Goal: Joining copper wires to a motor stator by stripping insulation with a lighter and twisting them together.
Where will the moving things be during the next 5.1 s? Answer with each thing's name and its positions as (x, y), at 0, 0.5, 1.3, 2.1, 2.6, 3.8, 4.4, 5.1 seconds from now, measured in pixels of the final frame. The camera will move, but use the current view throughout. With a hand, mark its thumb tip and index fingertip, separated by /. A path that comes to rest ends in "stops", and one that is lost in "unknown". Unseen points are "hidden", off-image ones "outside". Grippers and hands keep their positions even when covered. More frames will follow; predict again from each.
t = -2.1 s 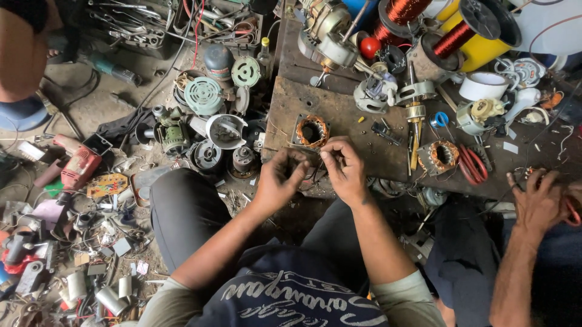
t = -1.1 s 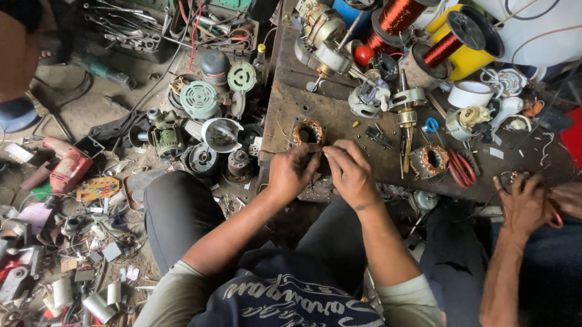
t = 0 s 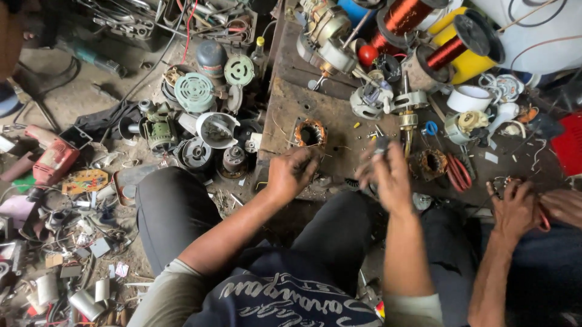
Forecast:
dark cigarette lighter: (378, 149) (331, 181) (330, 172) (327, 173) (327, 172) hidden hidden (366, 172)
right hand: (375, 155)/(368, 146) (347, 163)/(320, 182) (337, 160)/(322, 181) (333, 159)/(319, 179) (333, 159)/(319, 178) (343, 148)/(342, 157) (360, 148)/(356, 144) (375, 167)/(369, 156)

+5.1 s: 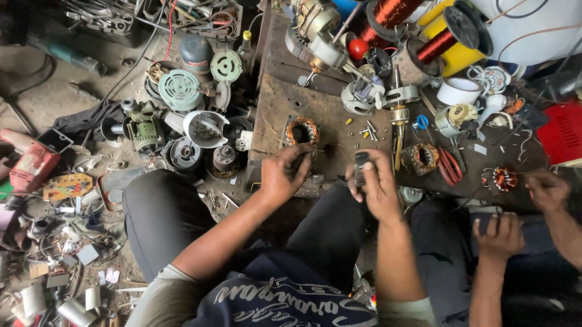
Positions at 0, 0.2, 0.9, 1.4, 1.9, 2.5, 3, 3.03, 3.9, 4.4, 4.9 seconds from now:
dark cigarette lighter: (360, 169) (325, 184) (320, 169) (320, 169) (353, 162) (397, 152) stops
thin copper stator lead wires: (319, 150) (318, 152) (318, 151) (319, 150) (319, 151) (319, 152) (319, 150) (319, 151) (311, 178) (313, 170) (317, 170)
left hand: (313, 158)/(314, 151) (312, 158)/(314, 151) (311, 156)/(311, 150) (312, 155)/(312, 150) (313, 157)/(314, 149) (313, 156)/(314, 150) (311, 159)/(312, 146) (310, 161)/(311, 144) (298, 211)/(294, 203) (287, 242)/(291, 241) (345, 173)/(338, 166)
right hand: (369, 164)/(362, 152) (341, 167)/(318, 183) (326, 157)/(312, 177) (327, 157)/(313, 178) (343, 154)/(354, 141) (323, 153)/(328, 142) (337, 161)/(337, 161) (338, 166)/(338, 165) (306, 205)/(302, 202) (317, 241)/(335, 251) (390, 200)/(385, 202)

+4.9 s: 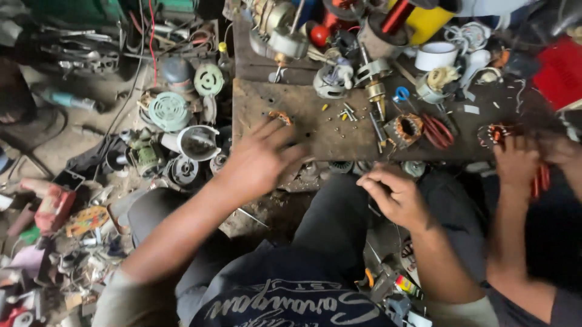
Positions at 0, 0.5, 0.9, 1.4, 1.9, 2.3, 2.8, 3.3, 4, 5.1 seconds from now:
red-handled scissors: (436, 128) (436, 128) (436, 128) (452, 127) (326, 207) (323, 212) (318, 216) (355, 195) (320, 214) (316, 222)
left hand: (309, 159)/(302, 154) (352, 169)/(353, 168) (288, 159)/(287, 167) (279, 179)/(279, 186) (297, 186)/(300, 192) (296, 190)/(295, 196) (309, 200)/(293, 200) (306, 196)/(292, 189) (293, 188)/(296, 195) (293, 187)/(297, 195)
right hand: (363, 177)/(360, 181) (355, 181)/(350, 188) (436, 145)/(431, 139) (452, 147)/(453, 132) (318, 221)/(324, 205) (313, 218)/(321, 210) (305, 223)/(317, 216) (343, 197)/(345, 191) (308, 225)/(317, 217) (299, 221)/(315, 224)

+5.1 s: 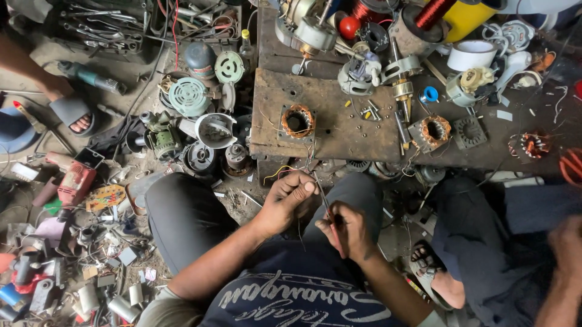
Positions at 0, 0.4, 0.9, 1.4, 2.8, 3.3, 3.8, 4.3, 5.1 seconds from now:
red-handled scissors: (331, 221) (345, 209) (426, 132) (384, 177) (448, 136) stops
thin copper stator lead wires: (310, 163) (310, 163) (304, 156) (304, 156) (304, 156) (302, 145) (305, 141) stops
left hand: (311, 183)/(314, 193) (314, 184)/(320, 189) (289, 181)/(291, 180) (265, 170)/(267, 171) (288, 154)/(286, 154) (296, 146)/(296, 144) (302, 143)/(301, 140) stops
right hand: (314, 219)/(329, 222) (338, 208)/(329, 223) (423, 140)/(433, 135) (383, 183)/(387, 171) (323, 149)/(330, 136) (311, 146)/(310, 144) (311, 138)/(308, 137) (312, 139)/(307, 135) (316, 142)/(315, 142)

